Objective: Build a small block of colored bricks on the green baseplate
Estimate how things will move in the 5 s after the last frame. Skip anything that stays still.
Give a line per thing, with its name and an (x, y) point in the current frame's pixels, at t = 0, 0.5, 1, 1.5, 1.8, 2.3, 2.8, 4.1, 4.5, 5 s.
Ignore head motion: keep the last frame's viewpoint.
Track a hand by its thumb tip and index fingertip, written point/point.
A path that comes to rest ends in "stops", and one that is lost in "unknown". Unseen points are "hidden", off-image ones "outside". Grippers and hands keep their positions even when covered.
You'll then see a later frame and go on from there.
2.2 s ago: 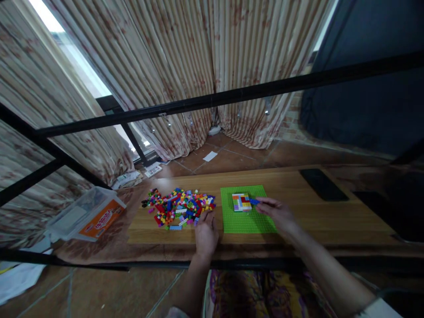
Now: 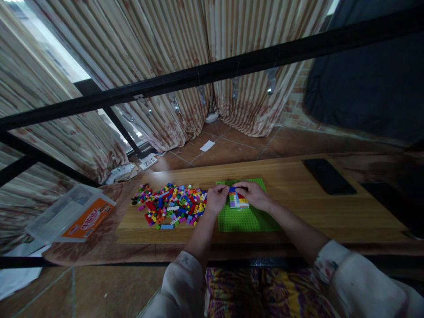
left hand: (228, 188)/(231, 190) (228, 188)/(231, 190) (228, 188)/(231, 189) (228, 188)/(231, 190) (221, 195)/(224, 194) (178, 230)/(182, 226) (169, 219)/(174, 211) (231, 200)/(230, 203) (232, 198)/(230, 205) (232, 197)/(229, 208)
right hand: (236, 190)/(231, 189) (236, 191)/(232, 189) (236, 191)/(231, 190) (236, 188)/(233, 186) (270, 189)/(265, 188) (285, 219)/(282, 213) (282, 221)/(279, 215) (282, 215)/(277, 211) stops

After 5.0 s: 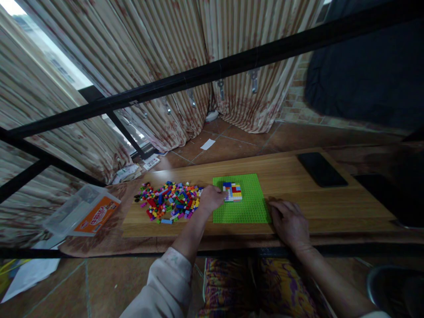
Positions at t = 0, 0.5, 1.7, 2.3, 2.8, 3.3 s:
white brick: (225, 190) (225, 190) (225, 197) stops
left hand: (226, 192)/(223, 202) (226, 194)/(225, 200) (225, 200)/(226, 207) (221, 232)/(224, 225) (223, 235)/(225, 226) (224, 238)/(226, 227)
right hand: (273, 208)/(269, 204) (273, 209)/(269, 204) (269, 215)/(265, 206) (252, 239)/(249, 221) stops

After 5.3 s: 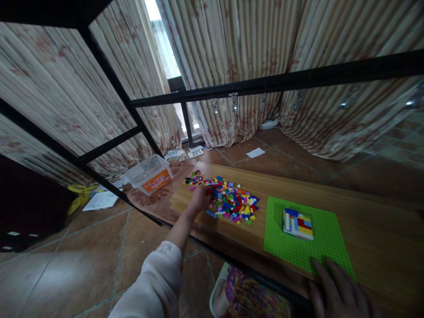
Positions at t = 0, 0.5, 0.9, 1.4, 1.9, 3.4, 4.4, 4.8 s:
red brick: hidden hidden hidden (211, 190) (212, 187) (301, 219) (299, 217) (298, 216)
left hand: (208, 196)/(213, 190) (218, 196)/(218, 190) (213, 193)/(218, 189) (208, 196)/(214, 191) (216, 192)/(217, 188) (280, 210)/(283, 205) (286, 208)/(287, 205) (286, 208)/(286, 205)

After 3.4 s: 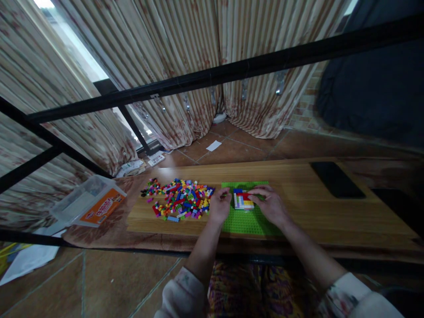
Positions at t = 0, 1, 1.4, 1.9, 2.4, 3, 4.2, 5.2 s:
long light blue brick: hidden hidden hidden hidden hidden hidden (173, 222) (245, 234)
left hand: (230, 195)/(231, 189) (235, 191)/(236, 189) (235, 191)/(235, 189) (237, 188)/(237, 192) (240, 191)/(234, 189) (240, 190)/(237, 192) (171, 228)/(173, 216) (240, 232)/(246, 231)
right hand: (250, 195)/(248, 194) (248, 193)/(246, 193) (247, 194)/(245, 193) (259, 195)/(256, 194) (251, 192)/(248, 193) (249, 191)/(249, 193) unknown

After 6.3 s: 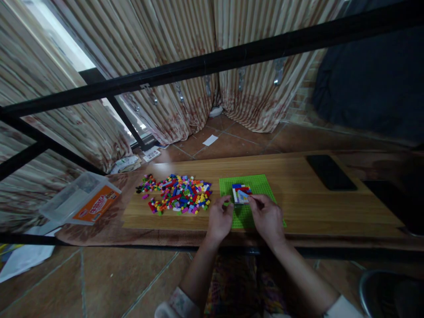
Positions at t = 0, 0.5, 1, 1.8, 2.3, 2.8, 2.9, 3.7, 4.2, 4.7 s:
long red brick: hidden hidden hidden hidden hidden hidden hidden (171, 197) (244, 210) (245, 218)
left hand: (231, 204)/(232, 197) (231, 191)/(230, 185) (235, 189)/(233, 184) (224, 193)/(224, 190) (196, 223)/(198, 218) (172, 210)/(173, 204) (170, 207)/(172, 199) (176, 202)/(179, 201) (237, 212)/(241, 215) (238, 215)/(241, 221)
right hand: (250, 197)/(249, 198) (250, 190)/(247, 191) (247, 188)/(247, 186) (263, 188)/(260, 187) (282, 207)/(281, 205) unknown

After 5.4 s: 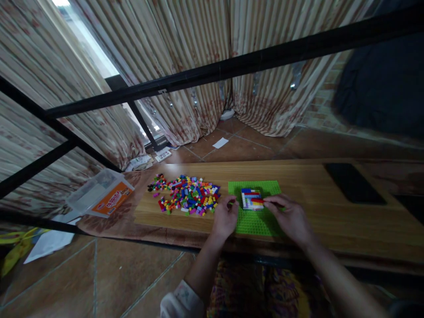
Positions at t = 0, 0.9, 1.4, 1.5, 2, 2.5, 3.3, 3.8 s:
left hand: (237, 203)/(238, 199) (245, 196)/(243, 192) (245, 196)/(242, 192) (243, 195)/(242, 193) (214, 220)/(216, 216) (196, 223)/(198, 219) (197, 225)/(200, 218) (197, 227)/(200, 221)
right hand: (266, 202)/(263, 202) (256, 196)/(256, 196) (256, 196)/(258, 196) (261, 196)/(262, 195) (270, 213)/(269, 212) (234, 226)/(231, 225) (198, 219)/(192, 219) (196, 198)/(193, 197)

